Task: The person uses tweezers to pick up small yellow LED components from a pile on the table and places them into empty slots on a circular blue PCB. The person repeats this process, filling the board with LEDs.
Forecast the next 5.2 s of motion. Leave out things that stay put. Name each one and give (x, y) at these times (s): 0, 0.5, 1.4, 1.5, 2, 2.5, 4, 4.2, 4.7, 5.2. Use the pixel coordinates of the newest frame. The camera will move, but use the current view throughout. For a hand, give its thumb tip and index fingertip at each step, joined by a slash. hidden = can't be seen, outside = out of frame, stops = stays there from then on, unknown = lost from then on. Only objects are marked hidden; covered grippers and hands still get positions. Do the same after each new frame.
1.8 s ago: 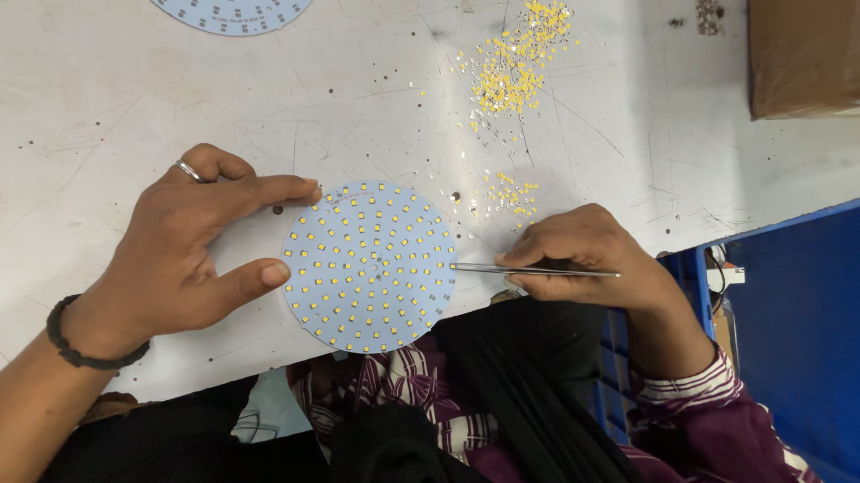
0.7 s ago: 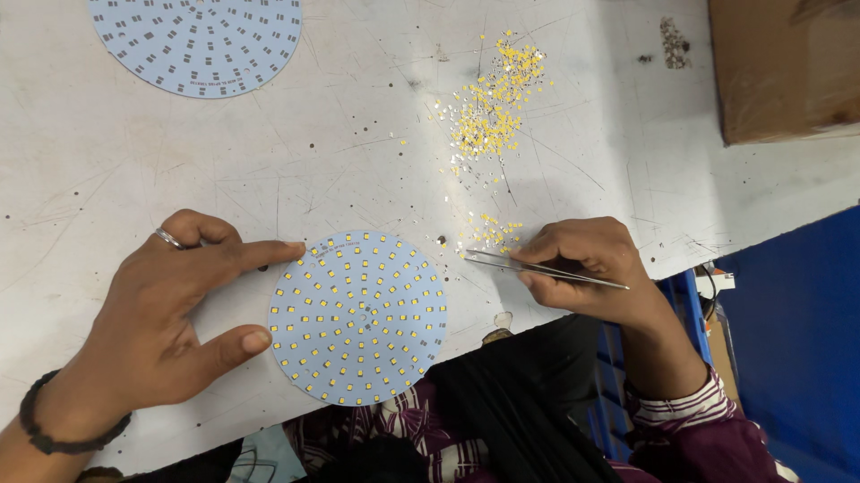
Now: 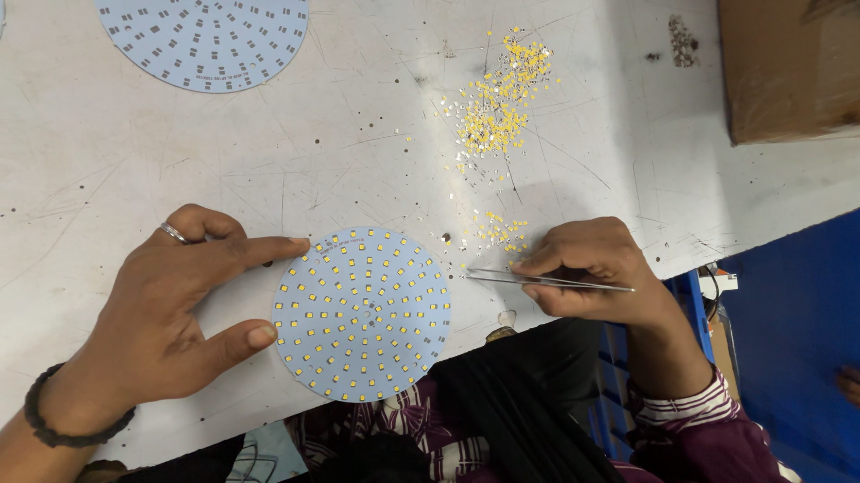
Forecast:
metal tweezers: (551, 280) (534, 337) (591, 287) (594, 289) (586, 283) (524, 368) (590, 300) (522, 369) (496, 380) (592, 282)
left hand: (283, 334)/(293, 245) (281, 334)/(290, 253) (281, 331)/(291, 239) (282, 332)/(292, 237) (280, 335)/(288, 237) (286, 329)/(295, 250) (282, 326)/(288, 238) (281, 316)/(290, 242) (278, 317)/(285, 245) (277, 312)/(279, 232)
right hand: (525, 289)/(527, 276) (506, 335)/(519, 330) (566, 278)/(578, 272) (566, 279)/(579, 279) (559, 280)/(569, 274) (493, 358)/(508, 350) (564, 291)/(576, 282) (496, 359)/(511, 352) (464, 367)/(479, 356) (567, 272)/(580, 266)

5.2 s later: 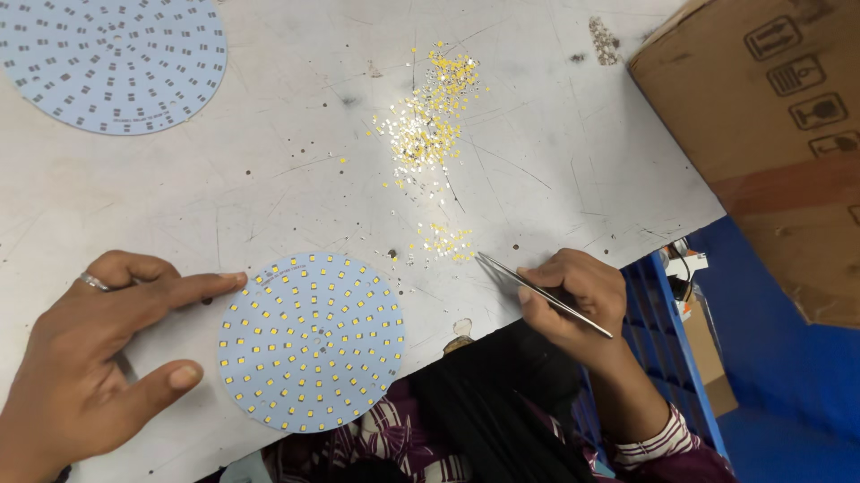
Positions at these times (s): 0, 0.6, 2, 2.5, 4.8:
metal tweezers: (544, 295) (538, 297) (473, 386) (516, 264) hidden
round blue PCB with yellow LEDs: (312, 342) (312, 342) (312, 342) (312, 342) outside
left hand: (216, 364)/(217, 278) (213, 376)/(214, 288) (133, 337)/(155, 274) (303, 467)/(330, 421) outside
right hand: (519, 287)/(532, 279) (513, 292)/(525, 282) (443, 377)/(448, 364) (492, 260)/(491, 249) unknown

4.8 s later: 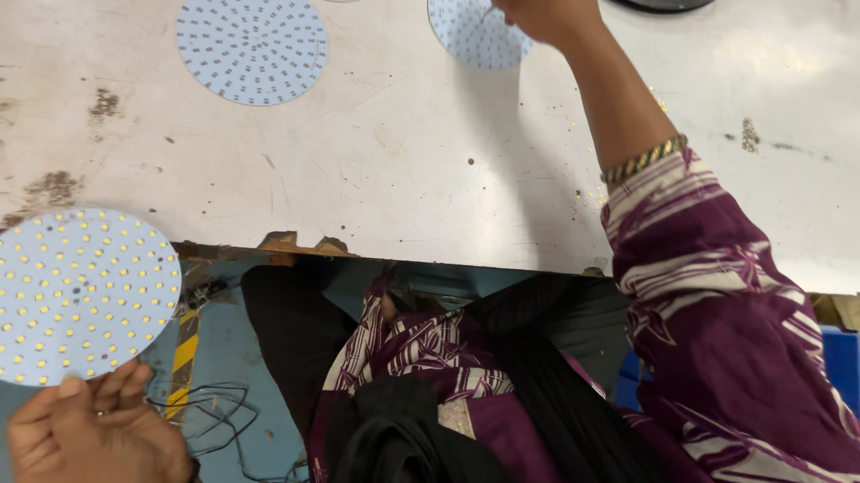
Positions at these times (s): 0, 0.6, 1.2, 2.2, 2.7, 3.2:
metal tweezers: hidden (526, 224) (705, 266) (582, 239) (669, 97) (649, 191)
round blue PCB with yellow LEDs: (78, 295) (56, 207) (100, 187) hidden hidden hidden
round blue PCB with empty slots: hidden (479, 208) (457, 227) (478, 220) (484, 216) (484, 216)
pile of small yellow LEDs: (595, 144) (595, 144) (595, 144) (595, 144) (595, 144) (589, 229)
left hand: (80, 391)/(87, 389) (49, 281)/(49, 279) (277, 230)/(284, 218) (477, 91)/(465, 130) (472, 90)/(467, 129) (470, 113)/(465, 141)

